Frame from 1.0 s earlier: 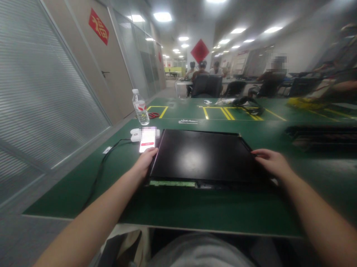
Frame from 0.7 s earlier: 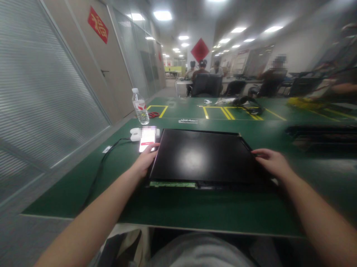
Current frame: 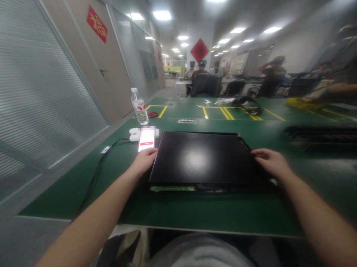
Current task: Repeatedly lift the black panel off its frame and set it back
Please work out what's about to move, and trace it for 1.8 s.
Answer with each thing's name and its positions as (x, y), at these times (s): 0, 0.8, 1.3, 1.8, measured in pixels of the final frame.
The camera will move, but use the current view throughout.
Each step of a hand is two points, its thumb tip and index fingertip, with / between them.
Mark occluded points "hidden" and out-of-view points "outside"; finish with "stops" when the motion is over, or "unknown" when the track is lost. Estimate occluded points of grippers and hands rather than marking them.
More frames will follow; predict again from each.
left hand: (164, 154)/(161, 155) (163, 156)/(158, 161) stops

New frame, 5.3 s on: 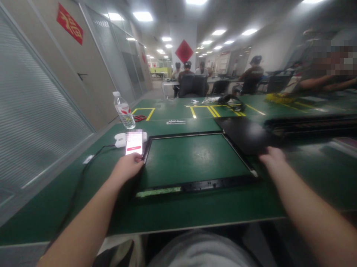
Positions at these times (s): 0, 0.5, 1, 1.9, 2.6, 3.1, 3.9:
black rectangular panel: hidden (243, 132) (221, 136) (185, 151) (185, 150) (186, 152) (189, 152)
left hand: (143, 162)/(142, 161) (143, 162)/(143, 161) (146, 152)/(146, 150) (132, 146)/(135, 141) (137, 148)/(138, 145) (142, 148)/(141, 145) (147, 151)/(147, 148)

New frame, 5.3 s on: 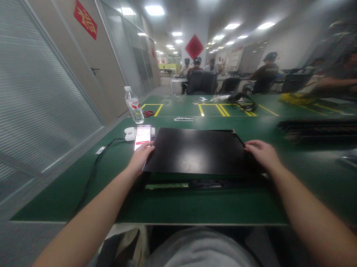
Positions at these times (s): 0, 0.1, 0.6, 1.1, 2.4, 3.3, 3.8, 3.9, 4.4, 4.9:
left hand: (155, 147)/(156, 143) (155, 147)/(157, 143) (156, 147)/(158, 144) (156, 148)/(156, 144) (158, 148)/(156, 145) (158, 149)/(156, 146) (159, 153)/(156, 151) stops

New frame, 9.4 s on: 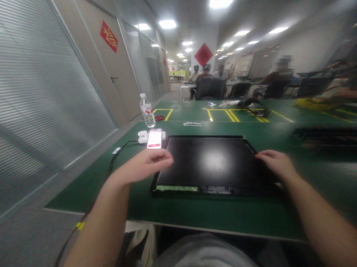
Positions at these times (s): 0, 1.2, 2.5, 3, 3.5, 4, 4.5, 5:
left hand: (163, 152)/(160, 156) (165, 155)/(163, 158) (169, 155)/(170, 154) (173, 151)/(169, 149) (177, 157)/(170, 147) (176, 158)/(173, 148) (178, 159)/(174, 150) (174, 154)/(172, 143)

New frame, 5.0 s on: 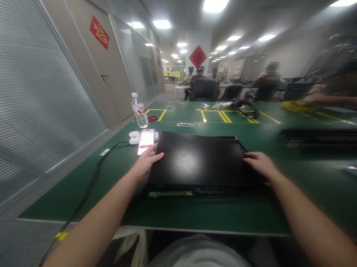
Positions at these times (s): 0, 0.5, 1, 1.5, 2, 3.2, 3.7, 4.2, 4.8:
black rectangular panel: (201, 159) (202, 156) (206, 153) (218, 147) (260, 141) (260, 142) (246, 139) (221, 150) (201, 151)
left hand: (166, 155)/(164, 143) (166, 153)/(160, 138) (159, 150)/(155, 136) (161, 150)/(157, 140) (164, 155)/(162, 150) (167, 159)/(167, 156) (166, 158)/(166, 153) (159, 148)/(161, 148) (151, 151)/(159, 143)

